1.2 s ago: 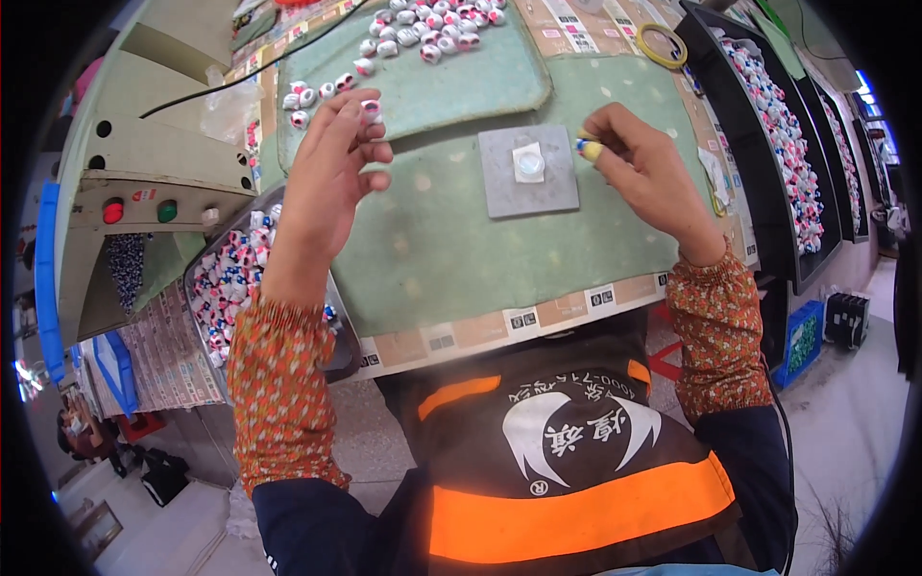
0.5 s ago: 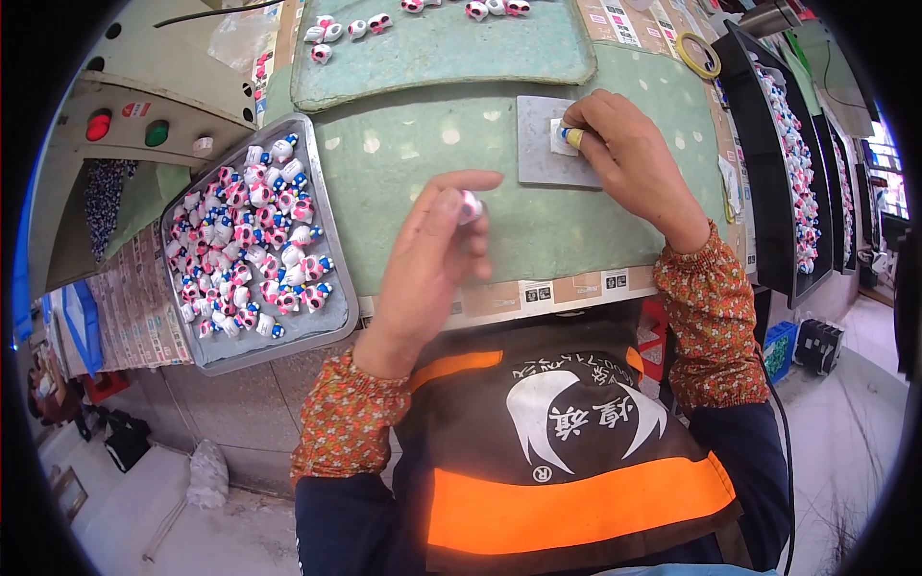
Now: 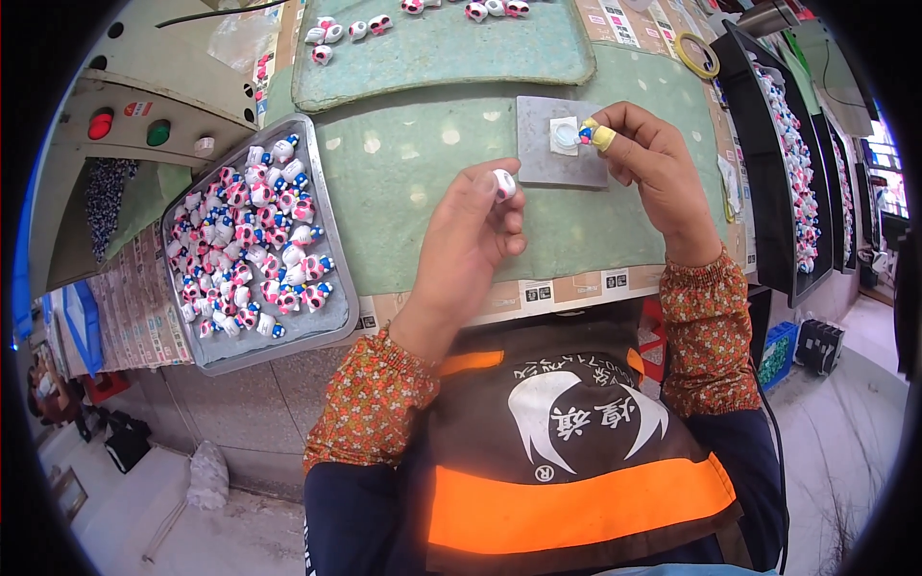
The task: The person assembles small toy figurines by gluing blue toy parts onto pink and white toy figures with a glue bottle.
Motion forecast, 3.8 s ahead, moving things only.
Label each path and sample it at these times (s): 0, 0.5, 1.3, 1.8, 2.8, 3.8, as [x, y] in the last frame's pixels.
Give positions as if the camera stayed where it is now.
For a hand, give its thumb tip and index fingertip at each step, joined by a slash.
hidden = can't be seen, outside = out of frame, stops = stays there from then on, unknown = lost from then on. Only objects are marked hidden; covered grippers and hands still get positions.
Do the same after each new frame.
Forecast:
pink and white toy head: [503, 184] [505, 191] [509, 213] [493, 220] [257, 258] hidden
small blue toy body: [586, 134] [550, 170] [519, 218] [512, 223] hidden hidden
left hand: [481, 169]/[515, 169] [478, 177]/[515, 173] [488, 208]/[514, 198] [474, 216]/[486, 198] [258, 262]/[249, 242] [168, 194]/[160, 182]
right hand: [598, 137]/[591, 133] [566, 172]/[562, 163] [527, 222]/[530, 215] [524, 237]/[526, 216] [497, 239]/[492, 225] [522, 243]/[516, 238]

